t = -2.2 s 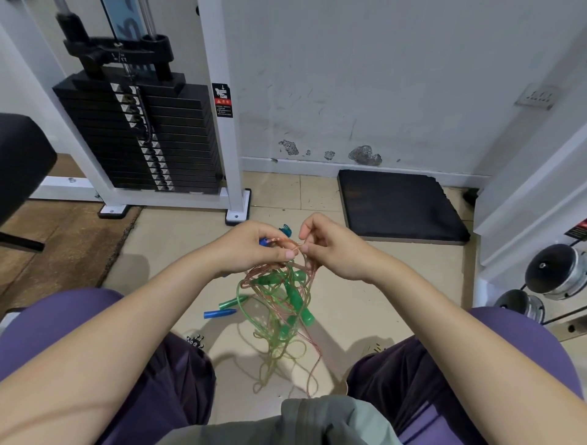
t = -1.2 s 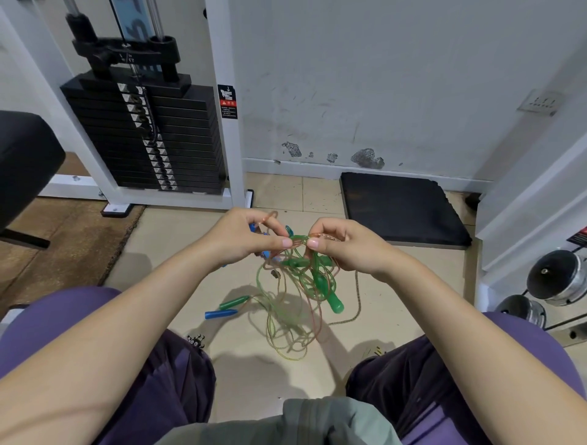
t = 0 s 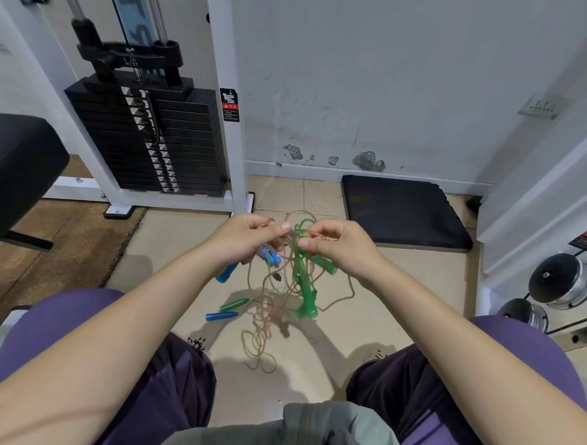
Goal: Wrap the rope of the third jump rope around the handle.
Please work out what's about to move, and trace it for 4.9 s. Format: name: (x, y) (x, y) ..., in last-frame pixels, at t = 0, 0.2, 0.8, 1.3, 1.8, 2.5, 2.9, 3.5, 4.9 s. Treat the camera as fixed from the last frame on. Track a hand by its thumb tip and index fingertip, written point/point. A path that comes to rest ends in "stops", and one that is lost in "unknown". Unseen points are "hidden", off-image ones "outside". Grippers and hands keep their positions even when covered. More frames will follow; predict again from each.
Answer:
tangled bunch of green-handled jump ropes: (295, 277) (284, 294) (273, 275) (280, 270) (280, 273) (278, 276) (279, 273) (272, 275) (264, 274)
left hand: (290, 221)/(285, 240) (295, 231)/(289, 243) (278, 217)/(268, 237) (271, 217)/(262, 230) (279, 226)/(266, 236) (283, 223)/(277, 235) (271, 224)/(261, 234) (278, 226)/(270, 237) (265, 223)/(257, 234)
right hand: (299, 243)/(303, 241) (294, 235)/(292, 251) (308, 244)/(309, 257) (310, 238)/(304, 245) (312, 239)/(311, 251) (306, 260)/(306, 251) (303, 243)/(304, 248) (308, 237)/(308, 250) (315, 227)/(310, 236)

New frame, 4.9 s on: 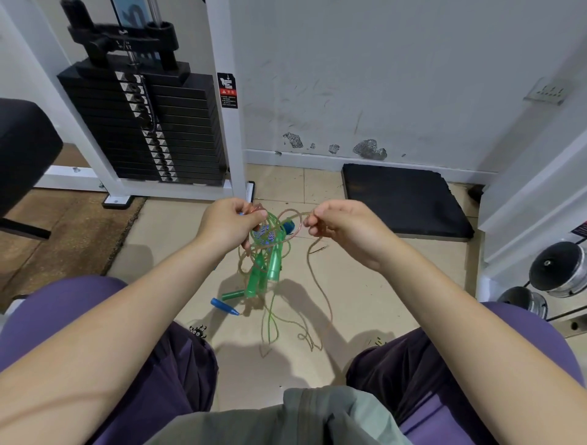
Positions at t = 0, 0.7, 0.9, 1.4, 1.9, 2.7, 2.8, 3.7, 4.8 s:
blue-handled jump rope: (268, 237) (269, 244) (265, 245) (272, 250) (275, 239) (271, 233) (270, 234) (266, 249) (266, 244)
tangled bunch of green-handled jump ropes: (264, 262) (281, 265) (275, 265) (288, 276) (264, 266) (265, 264) (254, 271) (284, 276) (274, 270)
left hand: (264, 211)/(256, 222) (275, 210)/(257, 224) (275, 212)/(254, 224) (285, 228)/(269, 233) (273, 219)/(258, 228) (250, 209)/(231, 220) (249, 213)/(232, 223) (272, 216)/(258, 224) (278, 210)/(270, 217)
right hand: (315, 215)/(311, 224) (292, 242)/(304, 232) (304, 241)/(306, 246) (301, 252)/(313, 248) (324, 225)/(332, 211) (313, 211)/(312, 218) (328, 199)/(326, 206) (293, 245)/(296, 252) (288, 246)/(297, 254)

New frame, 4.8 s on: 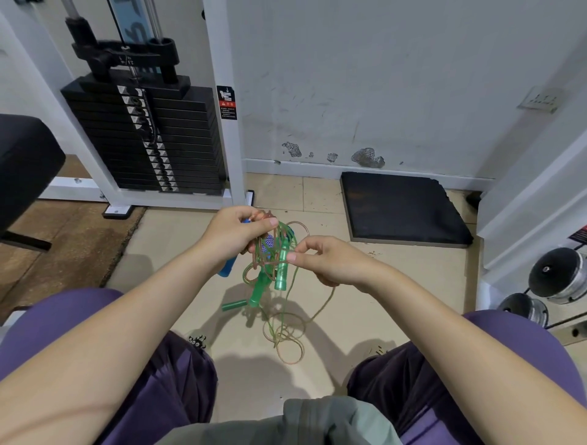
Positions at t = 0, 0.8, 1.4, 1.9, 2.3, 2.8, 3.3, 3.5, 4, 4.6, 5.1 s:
blue-handled jump rope: (264, 253) (264, 257) (264, 254) (264, 253) (267, 256) (272, 257) (279, 270) (285, 277) (265, 274) (293, 243) (253, 187)
tangled bunch of green-handled jump ropes: (272, 280) (273, 285) (268, 287) (266, 288) (275, 289) (278, 293) (256, 299) (268, 341) stops
left hand: (276, 219)/(268, 227) (281, 231)/(271, 238) (274, 231)/(267, 239) (277, 230)/(263, 240) (287, 251)/(270, 244) (283, 245)/(275, 245) (282, 257)/(265, 264) (273, 227)/(267, 243) (300, 274)/(299, 268) (297, 261)/(290, 262) (261, 196)/(258, 208)
right hand: (287, 256)/(296, 263) (299, 253)/(301, 266) (306, 233)/(296, 239) (315, 226)/(305, 232) (311, 227)/(301, 236) (304, 247)/(303, 250) (309, 257)/(316, 258) (312, 259)/(314, 262) (300, 256)/(304, 243) (312, 224)/(316, 234) (321, 228)/(326, 230)

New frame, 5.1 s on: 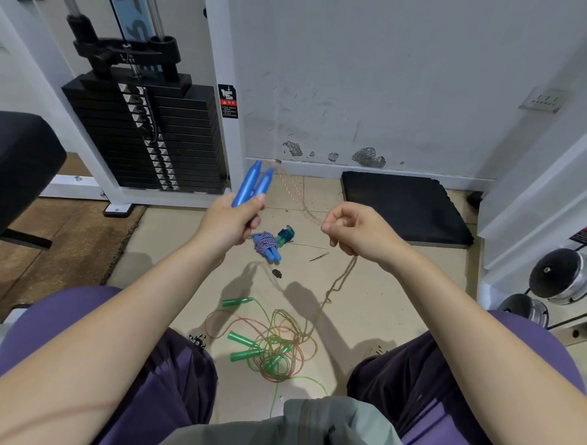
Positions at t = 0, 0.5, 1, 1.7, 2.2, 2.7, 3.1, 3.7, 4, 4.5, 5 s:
blue-handled jump rope: (254, 186) (304, 265) (299, 239) (272, 193) (309, 259) (303, 240) (286, 198) (298, 251) (308, 254) (307, 255) (306, 243)
left hand: (262, 195)/(259, 207) (314, 259)/(296, 278) (301, 227)/(295, 249) (273, 194)/(266, 211) (310, 263)/(296, 263) (302, 246)/(290, 245) (285, 201)/(275, 211) (294, 253)/(284, 255) (303, 259)/(300, 259) (311, 234)/(295, 274) (307, 237)/(294, 257)
right hand: (322, 227)/(327, 229) (299, 245)/(308, 236) (302, 227)/(300, 226) (299, 234)/(291, 234) (309, 221)/(309, 228) (306, 211)/(308, 231) (295, 233)/(294, 212) (298, 235)/(308, 240) (299, 222)/(315, 236) (297, 215)/(312, 228) (307, 204)/(307, 226)

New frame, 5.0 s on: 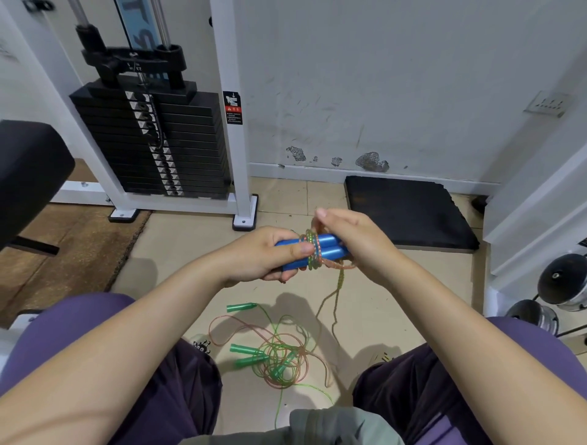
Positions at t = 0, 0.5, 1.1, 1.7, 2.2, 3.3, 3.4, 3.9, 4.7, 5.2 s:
blue-handled jump rope: (313, 250) (265, 205) (318, 260) (299, 210) (307, 246) (299, 239) (298, 239) (297, 237) (301, 230) (301, 232)
left hand: (313, 244)/(301, 264) (267, 196)/(255, 224) (321, 258)/(301, 272) (295, 203)/(296, 228) (307, 244)/(291, 260) (307, 243)/(308, 231) (305, 242)/(308, 224) (304, 246)/(302, 227) (312, 241)/(304, 220) (313, 245)/(306, 224)
right hand: (314, 211)/(314, 232) (307, 227)/(315, 236) (310, 222)/(317, 236) (324, 197)/(303, 213) (315, 219)/(322, 229) (310, 228)/(307, 228) (311, 231)/(307, 228) (308, 235)/(306, 230) (311, 223)/(309, 229) (306, 224)/(307, 230)

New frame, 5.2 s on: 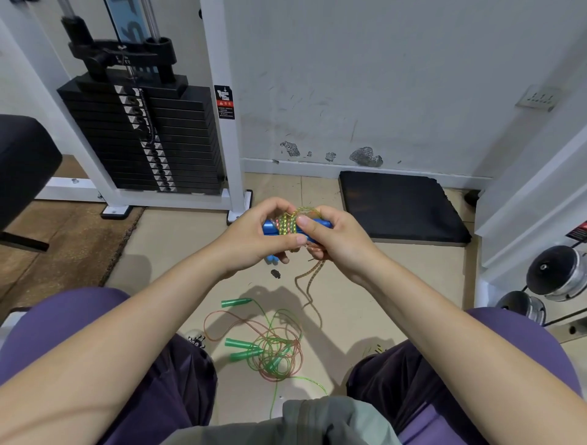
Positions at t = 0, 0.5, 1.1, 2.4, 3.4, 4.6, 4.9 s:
blue-handled jump rope: (292, 226) (295, 241) (284, 206) (300, 239) (256, 205) (292, 264) (290, 248)
left hand: (303, 238)/(297, 218) (302, 254)/(290, 250) (294, 211)/(294, 217) (305, 247)/(297, 242) (262, 199)/(253, 211) (308, 253)/(305, 257) (303, 239)/(307, 230)
right hand: (297, 217)/(298, 223) (298, 230)/(312, 225) (309, 198)/(290, 216) (302, 206)/(301, 224) (297, 228)/(306, 245) (290, 233)/(310, 231) (309, 207)/(303, 237)

